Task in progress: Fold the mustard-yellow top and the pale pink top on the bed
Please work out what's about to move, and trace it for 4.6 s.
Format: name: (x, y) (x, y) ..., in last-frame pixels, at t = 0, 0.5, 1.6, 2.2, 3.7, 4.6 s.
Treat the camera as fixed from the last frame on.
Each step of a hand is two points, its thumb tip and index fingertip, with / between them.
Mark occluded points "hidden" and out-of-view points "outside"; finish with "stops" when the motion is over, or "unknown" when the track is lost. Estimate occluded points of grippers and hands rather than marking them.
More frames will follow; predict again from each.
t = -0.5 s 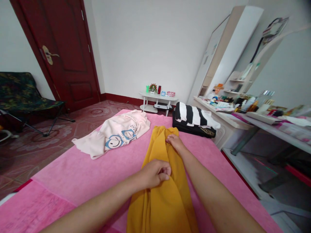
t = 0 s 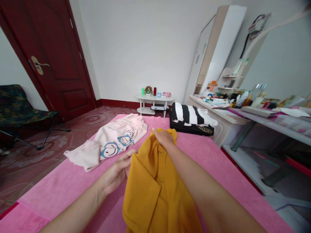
mustard-yellow top: (158, 184) (161, 182) (164, 196) (163, 222) (165, 212) (166, 203)
left hand: (137, 159)/(137, 156) (162, 162)/(158, 160) (158, 231)/(157, 192) (155, 197)/(152, 185) outside (130, 207)/(147, 197)

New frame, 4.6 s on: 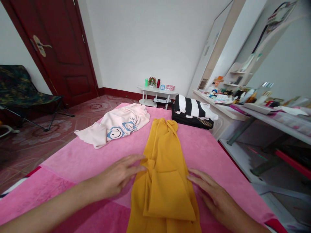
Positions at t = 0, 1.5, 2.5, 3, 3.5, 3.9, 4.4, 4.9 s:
mustard-yellow top: (165, 175) (168, 154) (164, 174) (165, 180) (168, 166) (166, 156) (173, 121) (164, 136)
left hand: (135, 174)/(150, 168) (158, 133)/(162, 130) (144, 159)/(156, 151) (141, 206)/(156, 210) (153, 144)/(156, 153) (154, 134)/(151, 135) (167, 111)/(164, 107) (143, 150)/(150, 149)
right hand: (200, 190)/(188, 177) (171, 122)/(171, 123) (191, 167)/(176, 157) (181, 207)/(169, 190) (183, 153)/(177, 148) (177, 141)/(182, 144) (186, 113)/(188, 108) (187, 160)/(178, 151)

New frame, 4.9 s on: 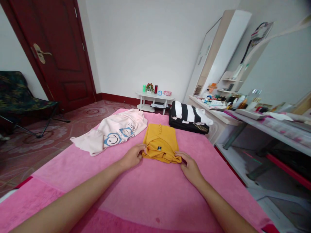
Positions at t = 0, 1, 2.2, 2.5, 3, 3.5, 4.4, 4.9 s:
left hand: (140, 157)/(147, 156) (141, 148)/(146, 147) (156, 144)/(160, 143) (153, 143)/(157, 142) (143, 150)/(149, 151) (154, 151)/(158, 150) (167, 145)/(165, 136) (168, 145)/(162, 134)
right hand: (184, 167)/(175, 157) (179, 156)/(175, 153) (157, 155)/(162, 152) (158, 149)/(159, 146) (160, 156)/(153, 154) (173, 155)/(169, 149) (168, 136)/(166, 133) (174, 135)/(173, 131)

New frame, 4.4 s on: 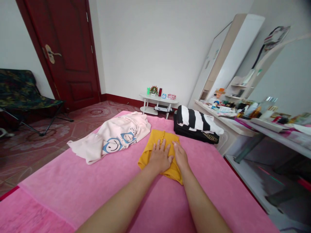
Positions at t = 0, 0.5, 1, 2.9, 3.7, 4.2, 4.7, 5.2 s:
mustard-yellow top: (163, 153) (165, 150) (161, 151) (161, 148) (223, 155) (220, 164) (217, 163) (215, 162)
left hand: (173, 154)/(170, 144) (174, 155)/(167, 141) (173, 157)/(163, 142) (175, 177)/(176, 160) (167, 166)/(171, 166) (168, 167)/(171, 167) stops
right hand: (174, 143)/(171, 140) (181, 143)/(179, 138) (167, 139)/(168, 133) unknown

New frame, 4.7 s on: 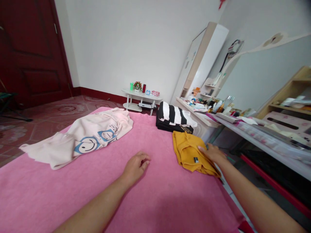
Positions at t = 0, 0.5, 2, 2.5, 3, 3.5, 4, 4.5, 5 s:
mustard-yellow top: (190, 152) (189, 151) (195, 159) stops
pale pink top with cartoon print: (86, 136) (86, 136) (86, 136) (86, 136) (86, 136) (86, 136) (96, 133) (118, 138) (137, 176)
left hand: (147, 162)/(151, 161) (147, 163)/(151, 162) (145, 164)/(149, 164) (145, 164)/(149, 163) (144, 164)/(148, 163) (110, 148)/(113, 136) (74, 147)/(60, 139) (127, 145)/(120, 137) (125, 160)/(125, 146)

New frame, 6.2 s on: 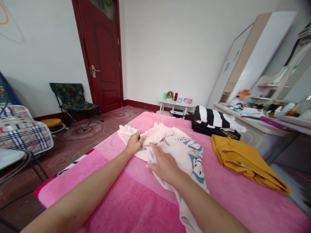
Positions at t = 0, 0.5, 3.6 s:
pale pink top with cartoon print: (173, 155) (178, 153) (183, 173)
left hand: (145, 137)/(145, 137) (180, 120)/(178, 119) (160, 155)/(158, 133)
right hand: (149, 168)/(149, 146) (153, 157)/(152, 153) (229, 170)/(229, 163)

